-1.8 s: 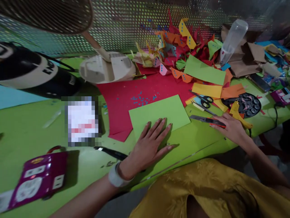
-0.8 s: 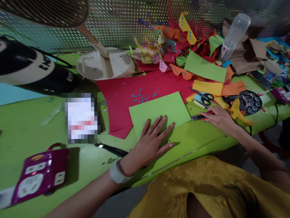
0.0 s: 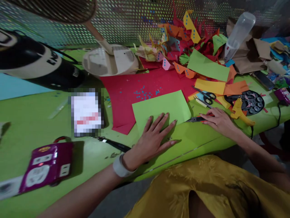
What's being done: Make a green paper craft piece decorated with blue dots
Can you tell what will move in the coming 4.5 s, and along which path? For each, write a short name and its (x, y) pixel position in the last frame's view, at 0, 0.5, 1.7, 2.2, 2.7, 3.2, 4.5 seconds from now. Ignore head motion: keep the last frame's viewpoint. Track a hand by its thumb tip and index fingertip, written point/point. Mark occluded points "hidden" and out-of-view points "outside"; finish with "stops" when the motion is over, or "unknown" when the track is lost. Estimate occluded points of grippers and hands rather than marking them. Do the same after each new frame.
orange utility knife: (203, 118) (202, 119) (195, 119) (190, 122) (187, 124) (180, 128) (176, 128)
folded green paper sheet: (163, 112) (163, 112) (166, 111) (167, 111) (168, 112) stops
right hand: (205, 122)/(200, 115) (204, 122)/(199, 115) (196, 123)/(192, 117) (192, 125)/(188, 120) (191, 127)/(187, 120) (186, 130)/(183, 126) (179, 131)/(176, 127)

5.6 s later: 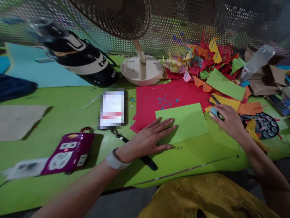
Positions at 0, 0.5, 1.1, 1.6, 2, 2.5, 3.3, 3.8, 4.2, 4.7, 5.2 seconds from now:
orange utility knife: (220, 105) (224, 111) stops
left hand: (171, 149)/(177, 126) (173, 150)/(181, 130) (171, 142)/(177, 131) (161, 136)/(174, 128) (165, 141)/(175, 135) (177, 128)/(173, 133) (176, 126)/(173, 130) (176, 126)/(172, 130) (176, 127)/(172, 130) (176, 126)/(172, 130) (176, 128)/(177, 124)
right hand: (211, 117)/(212, 107) (198, 135)/(193, 127) (198, 136)/(195, 129) (211, 125)/(202, 126) (204, 134)/(198, 136) (199, 133)/(197, 118) (189, 155)/(185, 131) stops

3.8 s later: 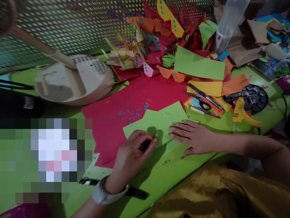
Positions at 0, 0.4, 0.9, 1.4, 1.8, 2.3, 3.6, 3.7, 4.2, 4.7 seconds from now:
folded green paper sheet: (157, 127) (157, 127) (158, 127) (158, 128) (157, 128) (157, 129) (160, 129) (160, 129) (159, 129) (145, 118)
left hand: (155, 138)/(153, 143) (155, 138)/(153, 143) (155, 138)/(153, 143) (156, 140)/(157, 134) (171, 154)/(173, 134) (174, 159)/(172, 135) (176, 165)/(175, 136) (176, 165)/(175, 136) (176, 163)/(175, 135) (153, 154)/(160, 152)
right hand: (181, 159)/(169, 136) (181, 159)/(170, 136) (182, 160)/(170, 136) (181, 159)/(170, 136) (181, 159)/(171, 136) (181, 158)/(171, 135) (187, 120)/(191, 117) (187, 120)/(191, 117) (183, 121)/(191, 121) (180, 120)/(187, 116)

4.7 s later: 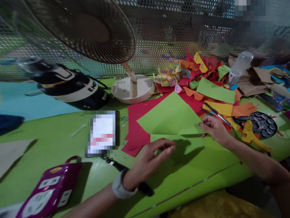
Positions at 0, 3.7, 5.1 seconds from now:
folded green paper sheet: (172, 119) (177, 135) (176, 133)
left hand: (172, 148)/(175, 150) (172, 145)/(168, 124) (180, 164)/(188, 143)
right hand: (197, 124)/(201, 125) (198, 136)/(207, 138) (199, 135)/(206, 140)

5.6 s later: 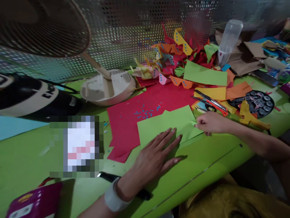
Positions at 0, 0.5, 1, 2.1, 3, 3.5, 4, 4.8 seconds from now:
left hand: (179, 161)/(181, 138) (179, 161)/(181, 138) (178, 161)/(182, 137) (179, 163)/(181, 136) (196, 139)/(183, 147) (191, 143)/(174, 153) (149, 144)/(140, 149) (156, 134)/(154, 127)
right hand: (195, 126)/(203, 131) (194, 128)/(194, 120) (196, 168)/(189, 134) (200, 162)/(188, 133) (200, 164)/(188, 134) (200, 164)/(187, 133) (200, 163)/(188, 133) (198, 147)/(194, 122)

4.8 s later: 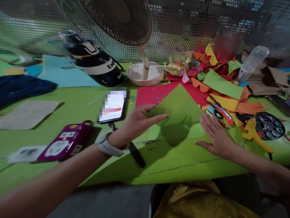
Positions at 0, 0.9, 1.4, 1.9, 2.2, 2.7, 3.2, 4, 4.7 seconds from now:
folded green paper sheet: (177, 115) (177, 118) (177, 119) (176, 121) (176, 122) (175, 121) stops
left hand: (168, 117)/(167, 113) (177, 133)/(178, 134) (180, 124)/(176, 126) (179, 123)/(176, 125) (178, 123)/(178, 120) (184, 156)/(189, 128) (183, 156)/(188, 126) (183, 153)/(191, 130) (182, 155)/(191, 129)
right hand: (196, 144)/(200, 118) (200, 132)/(198, 131) (198, 123)/(199, 111) (191, 145)/(187, 129) (191, 147)/(186, 128) (189, 148)/(186, 128) (195, 133)/(195, 117) (199, 122)/(199, 115) (202, 122)/(200, 113)

